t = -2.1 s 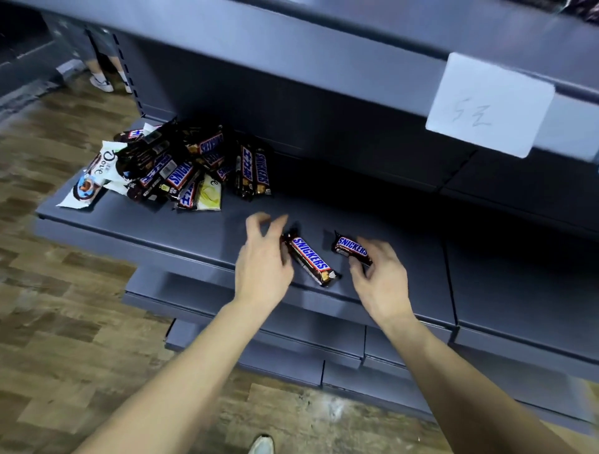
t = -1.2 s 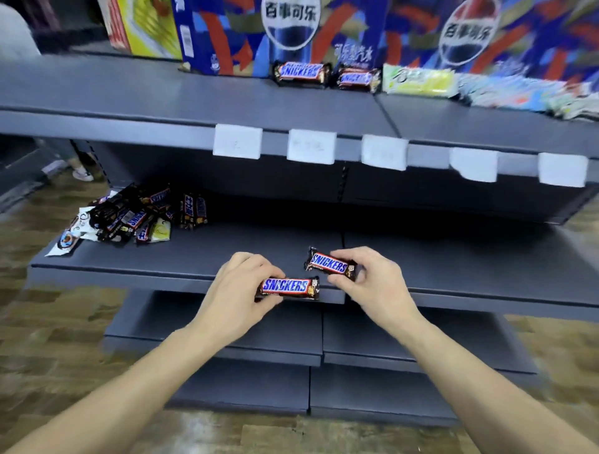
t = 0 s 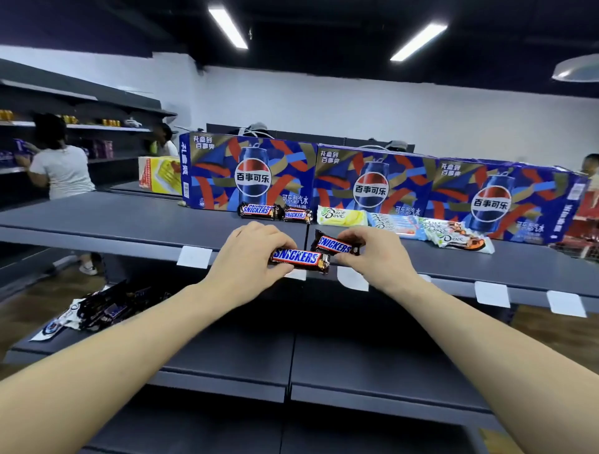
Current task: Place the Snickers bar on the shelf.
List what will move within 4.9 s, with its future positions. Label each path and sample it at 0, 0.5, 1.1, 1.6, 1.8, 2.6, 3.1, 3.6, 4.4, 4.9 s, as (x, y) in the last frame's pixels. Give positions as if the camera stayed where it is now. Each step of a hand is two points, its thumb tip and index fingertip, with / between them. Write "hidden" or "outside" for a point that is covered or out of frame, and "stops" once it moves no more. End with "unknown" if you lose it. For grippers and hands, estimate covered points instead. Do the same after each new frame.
Snickers bar: (298, 258) (272, 226) (256, 219) stops
small Snickers bar: (335, 246) (310, 229) (302, 222) (300, 222) (298, 221) stops
long Snickers bar: (163, 305) (163, 305) (163, 305) (163, 305) (163, 305) (163, 305) (163, 305) (163, 305) (179, 333) (179, 336)
long Snickers bar: (176, 304) (176, 304) (176, 304) (176, 304) (176, 304) (176, 304) (176, 304) (176, 304) (213, 339) (216, 344)
left hand: (292, 264)/(295, 246) (267, 226)/(269, 216) (250, 217)/(253, 209) (249, 215)/(251, 201) (245, 215)/(247, 210) (160, 345)/(167, 333) (141, 350)/(146, 333) (163, 332)/(157, 309) (167, 351)/(167, 340) (164, 344)/(165, 334)
right hand: (332, 256)/(335, 240) (306, 231)/(305, 221) (299, 225)/(300, 215) (299, 225)/(300, 208) (293, 228)/(293, 212) (193, 358)/(199, 325) (166, 355)/(173, 331) (170, 327)/(175, 304) (217, 351)/(218, 331) (221, 356)/(220, 337)

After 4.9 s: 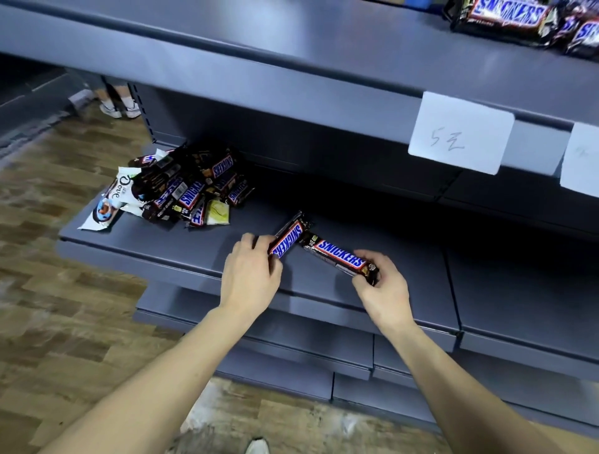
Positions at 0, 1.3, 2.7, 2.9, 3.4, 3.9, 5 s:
long Snickers bar: (287, 240) (315, 263) outside outside outside outside outside
long Snickers bar: (341, 256) (402, 288) outside outside outside outside outside
left hand: (275, 255)/(271, 238) (294, 258)/(305, 242) outside outside outside outside outside
right hand: (357, 278)/(354, 253) (411, 304)/(414, 286) outside outside outside outside outside

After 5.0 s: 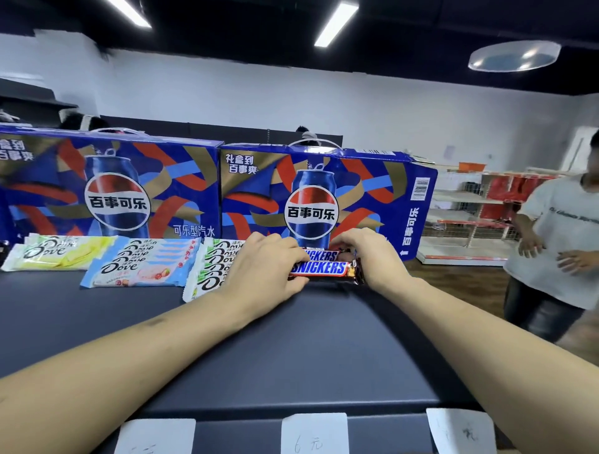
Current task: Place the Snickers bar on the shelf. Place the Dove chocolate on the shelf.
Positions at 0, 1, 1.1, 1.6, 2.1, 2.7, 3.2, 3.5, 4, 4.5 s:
long Snickers bar: (320, 256) (323, 252) (323, 252) (305, 255) hidden hidden hidden hidden hidden hidden
left hand: (310, 275)/(309, 258) (299, 261)/(303, 247) (300, 262)/(305, 246) (271, 261)/(274, 250) outside/(123, 428) outside outside outside outside outside
right hand: (343, 261)/(331, 244) (355, 245)/(344, 243) (354, 246)/(345, 243) (321, 277)/(326, 271) outside outside outside outside outside outside

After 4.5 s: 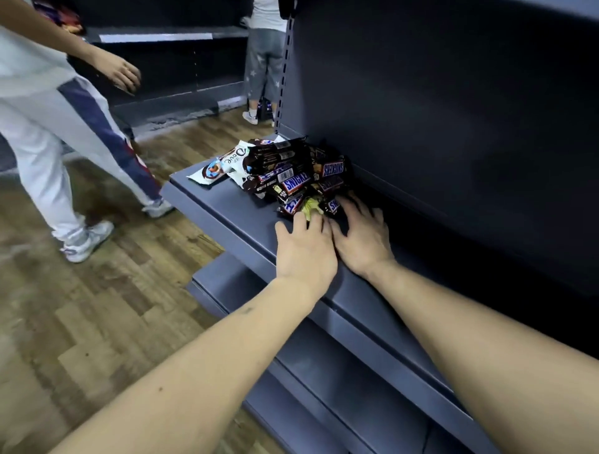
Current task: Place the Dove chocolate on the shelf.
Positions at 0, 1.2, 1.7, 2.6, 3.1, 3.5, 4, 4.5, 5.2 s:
yellow Dove chocolate bar: (311, 210) (388, 315) (400, 333) hidden hidden hidden hidden hidden outside
small Snickers bar: (332, 206) (478, 349) (479, 349) hidden hidden hidden outside outside outside
left hand: (322, 236)/(322, 209) (391, 321)/(392, 288) (376, 327)/(403, 300) unknown
right hand: (331, 216)/(338, 194) (453, 365)/(491, 323) (473, 362)/(485, 337) unknown

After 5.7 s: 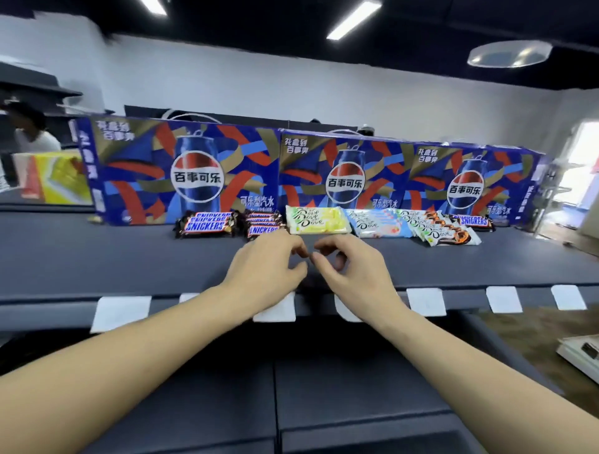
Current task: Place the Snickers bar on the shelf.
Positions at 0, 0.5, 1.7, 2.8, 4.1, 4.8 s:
long Snickers bar: (56, 365) (56, 365) (38, 367) (84, 405) (109, 437) outside
long Snickers bar: (79, 370) (79, 370) (64, 373) (149, 408) (163, 419) (183, 445)
left hand: (307, 260)/(308, 252) outside/(180, 442) (62, 411)/(52, 377) (95, 430)/(81, 410) (102, 440)/(118, 413) outside
right hand: (317, 256)/(316, 246) outside/(235, 420) (82, 398)/(81, 363) (167, 426)/(171, 396) (176, 431)/(184, 410) outside/(205, 430)

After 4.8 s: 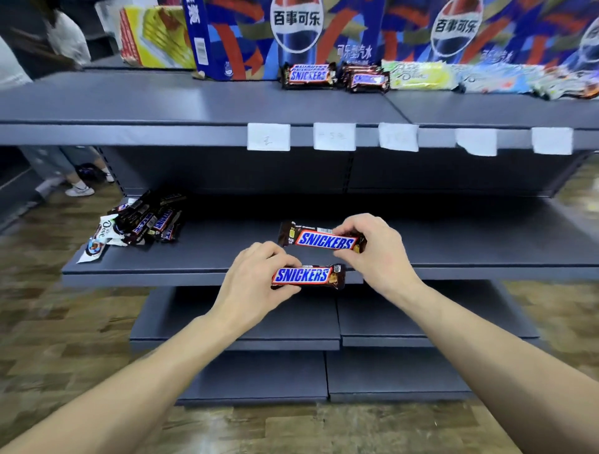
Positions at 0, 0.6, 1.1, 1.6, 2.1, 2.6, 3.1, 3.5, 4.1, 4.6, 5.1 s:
long Snickers bar: (307, 276) (485, 224) (535, 127) (581, 103) outside outside outside outside outside stops
long Snickers bar: (323, 240) (527, 142) outside outside outside outside outside outside outside outside hidden
left hand: (298, 288)/(298, 264) (495, 244)/(494, 210) (541, 132)/(544, 103) (592, 104)/outside outside outside outside outside outside outside/(586, 89) (486, 198)/(454, 174)
right hand: (337, 253)/(336, 234) (526, 167)/(533, 138) outside outside outside outside outside outside outside outside (508, 177)/(490, 159)

